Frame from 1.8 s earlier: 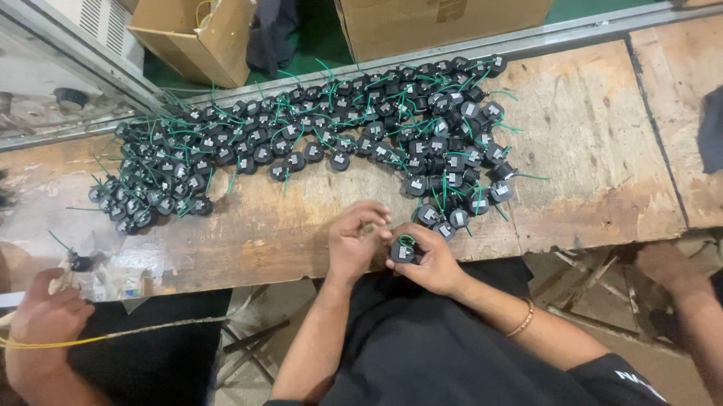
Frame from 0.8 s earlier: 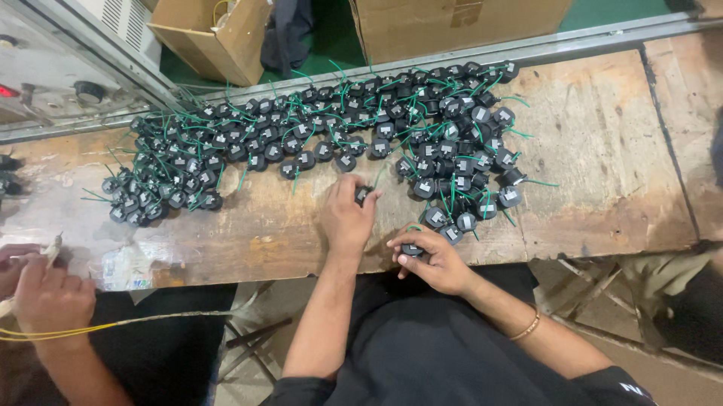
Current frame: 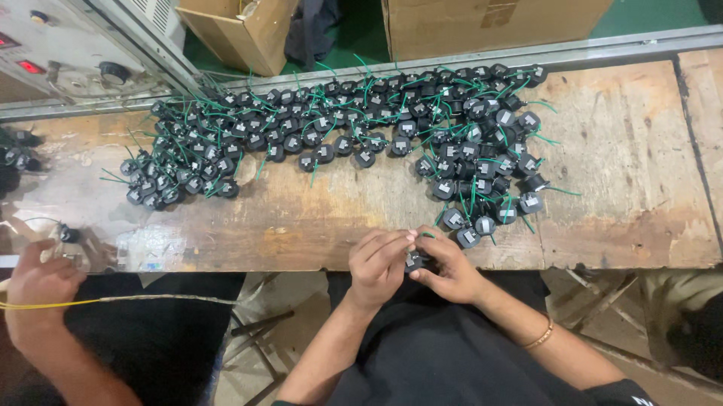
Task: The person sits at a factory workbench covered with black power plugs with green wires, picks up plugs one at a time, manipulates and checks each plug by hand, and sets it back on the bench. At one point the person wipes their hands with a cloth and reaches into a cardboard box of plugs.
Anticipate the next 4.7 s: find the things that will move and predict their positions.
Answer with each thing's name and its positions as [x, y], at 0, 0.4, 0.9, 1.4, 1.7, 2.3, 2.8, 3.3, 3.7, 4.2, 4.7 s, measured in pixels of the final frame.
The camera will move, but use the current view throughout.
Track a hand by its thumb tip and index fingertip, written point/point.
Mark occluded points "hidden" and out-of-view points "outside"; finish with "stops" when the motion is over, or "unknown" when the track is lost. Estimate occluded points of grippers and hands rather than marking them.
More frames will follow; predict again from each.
black plug with green wire: hidden hidden [413, 256] [405, 258] [399, 268] [406, 267] [408, 266] [405, 264] [406, 264] [411, 275] [433, 288]
black plug with green wire: [415, 261] [409, 267] [426, 262] [418, 263] [410, 275] [419, 271] [418, 269] [415, 271] [416, 272] [426, 279] [449, 292]
black plug with green wire: hidden hidden hidden hidden hidden hidden hidden hidden [321, 240] [321, 240] [366, 237]
bunch of black plugs with green wires: [291, 125] [291, 125] [291, 125] [301, 140] [363, 173] [392, 185] [392, 185] [392, 185] [392, 185] [392, 185] hidden
bunch of black plugs with green wires: [181, 160] [181, 160] [181, 160] [181, 160] [181, 160] [181, 160] [193, 166] [284, 158] [304, 169] [298, 166] hidden
left hand: [405, 244]/[410, 236] [416, 253]/[402, 249] [272, 103]/[253, 94] [307, 122]/[279, 100] [386, 161]/[366, 132] [241, 142]/[230, 138] [187, 123]/[156, 121] [293, 125]/[269, 110] [325, 130]/[311, 120] [285, 242]/[287, 225] [371, 241]/[364, 229]
right hand: [412, 276]/[410, 243] [410, 278]/[406, 244] [403, 280]/[405, 262] [393, 284]/[395, 263] [387, 286]/[390, 267] [394, 283]/[395, 266] [396, 285]/[395, 267] [393, 285]/[393, 266] [393, 285]/[394, 266] [399, 294]/[398, 279] [422, 309]/[421, 295]

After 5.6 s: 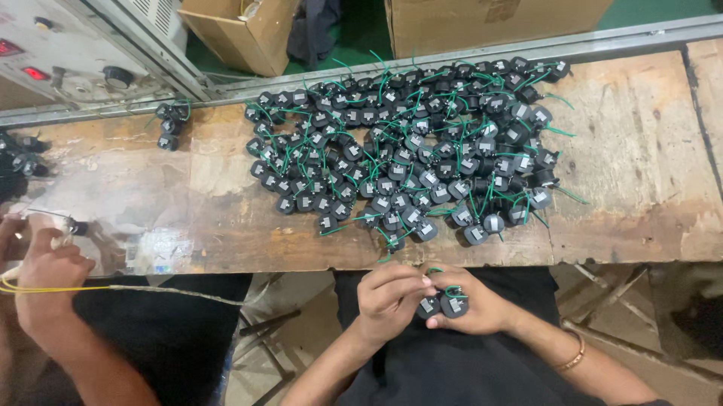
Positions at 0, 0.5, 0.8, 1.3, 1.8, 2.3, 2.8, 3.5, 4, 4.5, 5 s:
black plug with green wire: [454, 303] [446, 307] [451, 298] [441, 305] [479, 271] [459, 280] [459, 284] [464, 292] [468, 269] [461, 277] [474, 269]
black plug with green wire: [427, 306] [419, 305] [421, 297] [417, 302] [455, 255] [434, 271] [437, 273] [440, 281] [449, 251] [450, 260] [456, 256]
black plug with green wire: [328, 223] [328, 223] [328, 223] [328, 223] [326, 228] [416, 288] [416, 288] [417, 292] [422, 257] [420, 259] [429, 262]
black plug with green wire: [394, 241] [394, 241] [394, 241] [394, 241] [394, 241] [394, 241] [394, 241] [394, 241] [405, 295] [418, 285] [433, 286]
left hand: [434, 288]/[428, 281] [420, 295]/[400, 289] [399, 299]/[401, 284] [413, 294]/[403, 287] [320, 238]/[320, 227] [407, 268]/[411, 268] [417, 293]/[402, 286] [380, 263]/[381, 248] [393, 273]/[391, 273] [410, 289]/[399, 279] [389, 266]/[378, 261]
right hand: [427, 326]/[422, 286] [419, 327]/[415, 296] [422, 322]/[416, 289] [415, 319]/[414, 290] [457, 282]/[443, 246] [439, 292]/[419, 257] [430, 295]/[420, 267] [430, 301]/[423, 279] [446, 282]/[438, 245] [430, 291]/[433, 256] [447, 285]/[439, 247]

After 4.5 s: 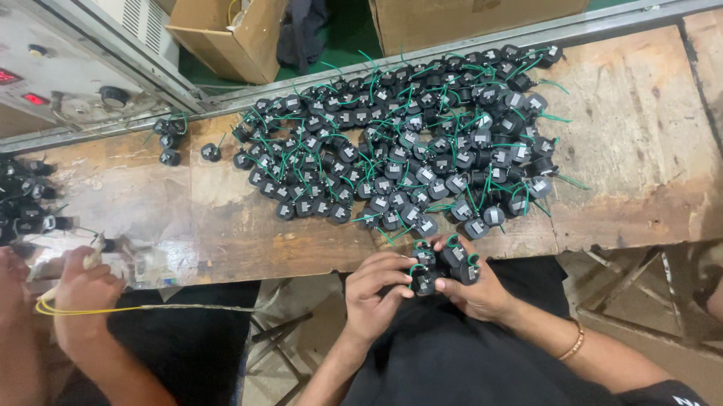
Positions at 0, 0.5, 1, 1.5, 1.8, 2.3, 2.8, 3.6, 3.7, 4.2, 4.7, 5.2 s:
black plug with green wire: [467, 271] [479, 262] hidden hidden hidden hidden hidden hidden hidden hidden hidden hidden
black plug with green wire: [424, 282] [440, 282] hidden hidden hidden hidden hidden hidden hidden hidden hidden hidden
black plug with green wire: [371, 218] [371, 218] [365, 235] [359, 238] [426, 274] [421, 279] [440, 269] [444, 258] [441, 263] [444, 252] [441, 259] hidden
black plug with green wire: hidden hidden hidden hidden hidden hidden hidden [295, 205] [295, 205] [310, 217] [323, 228] [442, 276]
left hand: [416, 287]/[404, 277] [393, 265]/[382, 261] [375, 239]/[380, 227] [345, 236]/[337, 224] [415, 255]/[410, 251] [426, 268]/[408, 268] [352, 199]/[352, 192] [441, 261]/[433, 256] [441, 257]/[431, 256] [341, 208]/[327, 194] [341, 217]/[328, 209] [446, 259]/[447, 246]
right hand: [436, 286]/[438, 251] [453, 281]/[443, 242] unknown

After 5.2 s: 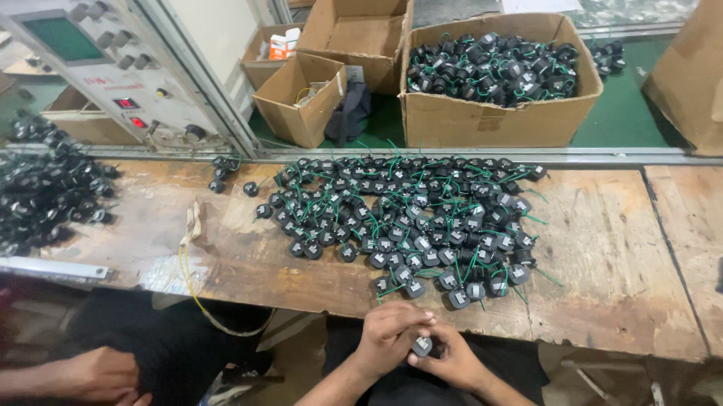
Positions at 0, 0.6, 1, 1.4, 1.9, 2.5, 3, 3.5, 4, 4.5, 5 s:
black plug with green wire: [423, 345] [431, 336] [458, 329] [444, 347] [449, 338] [452, 335] [451, 341] [472, 325] [474, 324] [467, 332] [472, 327]
black plug with green wire: [382, 285] [382, 285] [382, 285] [385, 284] [355, 280] [431, 323] [432, 330] [456, 313] [459, 312] [450, 317] [456, 312]
black plug with green wire: [413, 289] [413, 289] [413, 289] [413, 289] [413, 289] [413, 289] [413, 289] [413, 289] [389, 292] [424, 328] [429, 327]
left hand: [429, 328]/[431, 314] [430, 337]/[433, 322] [355, 274]/[355, 260] [370, 286]/[382, 272] [357, 278]/[361, 264] [427, 334]/[424, 323] [427, 325]/[430, 308] [396, 307]/[397, 289] [394, 291]/[392, 284] [416, 322]/[413, 316] [414, 309]/[419, 297]
right hand: [408, 358]/[407, 330] [421, 345]/[421, 324] [430, 333]/[449, 327] [418, 358]/[437, 346] [421, 346]/[427, 326] [425, 338]/[432, 310] [431, 344]/[433, 317] [460, 326]/[452, 301] [458, 326]/[456, 299] [437, 333]/[444, 305] [445, 330]/[452, 297]

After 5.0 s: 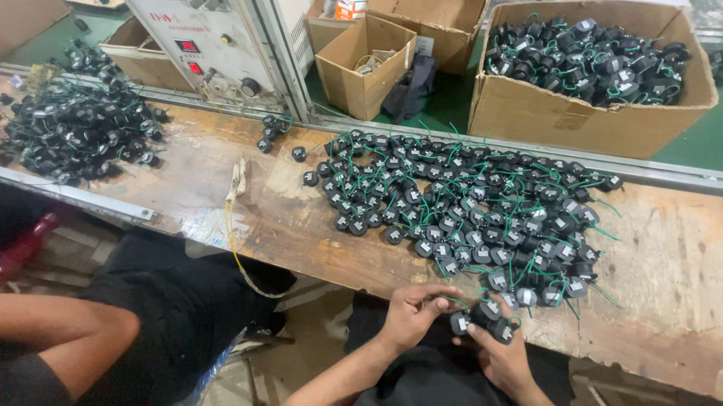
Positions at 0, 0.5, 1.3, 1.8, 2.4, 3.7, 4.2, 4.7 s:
black plug with green wire: [503, 332] [495, 344] [525, 317] hidden hidden hidden hidden hidden
black plug with green wire: [487, 312] [481, 323] [513, 296] hidden hidden hidden hidden hidden
black plug with green wire: [461, 324] [464, 319] [490, 296] hidden hidden hidden hidden hidden
black plug with green wire: hidden hidden [425, 256] [406, 267] [455, 326] [448, 336] [456, 330] [460, 328]
left hand: [446, 303]/[452, 292] [463, 316]/[447, 300] [425, 275]/[433, 262] [408, 257]/[407, 240] [460, 306]/[457, 299] [446, 317]/[449, 303] [451, 330]/[446, 320] [410, 262]/[402, 234]
right hand: [470, 328]/[483, 296] [464, 332]/[477, 307] [483, 314]/[497, 283] [582, 81]/[587, 67] [447, 340]/[433, 315] [434, 349]/[447, 305] [443, 342]/[447, 324] [444, 340]/[447, 315]

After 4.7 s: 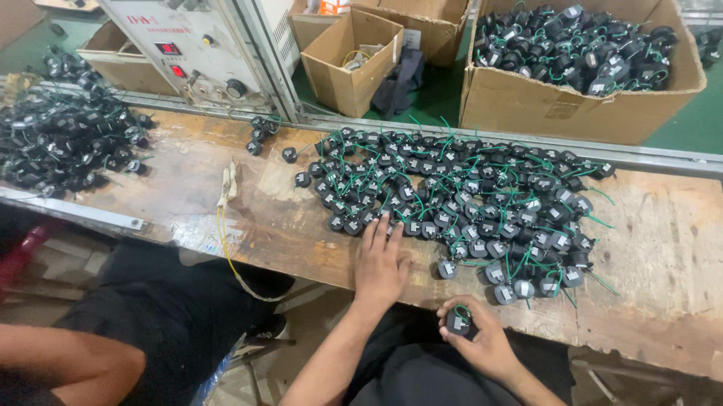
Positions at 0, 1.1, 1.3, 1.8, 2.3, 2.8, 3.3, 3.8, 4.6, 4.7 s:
black plug with green wire: [385, 229] [465, 324] [466, 319] [475, 329] [487, 323] [460, 327] [468, 320] [466, 313] [494, 306] [527, 288]
black plug with green wire: [352, 226] [352, 226] [352, 226] [352, 226] [365, 251] [443, 316] [451, 302] [445, 303] [470, 302] [498, 285]
left hand: [407, 258]/[397, 231] [459, 317]/[470, 307] [452, 333]/[457, 320] [392, 251]/[386, 247] [377, 251]/[367, 241] [450, 303]/[451, 292] [442, 312]/[438, 300] [436, 304]/[439, 292] [360, 250]/[360, 238] [354, 257]/[357, 246]
right hand: [444, 333]/[446, 309] [449, 333]/[450, 310] [451, 329]/[454, 302] [445, 336]/[464, 323] [454, 327]/[471, 318] [432, 335]/[446, 296] [439, 323]/[445, 294] [439, 317]/[445, 294] [458, 326]/[452, 300] [485, 314]/[483, 286]

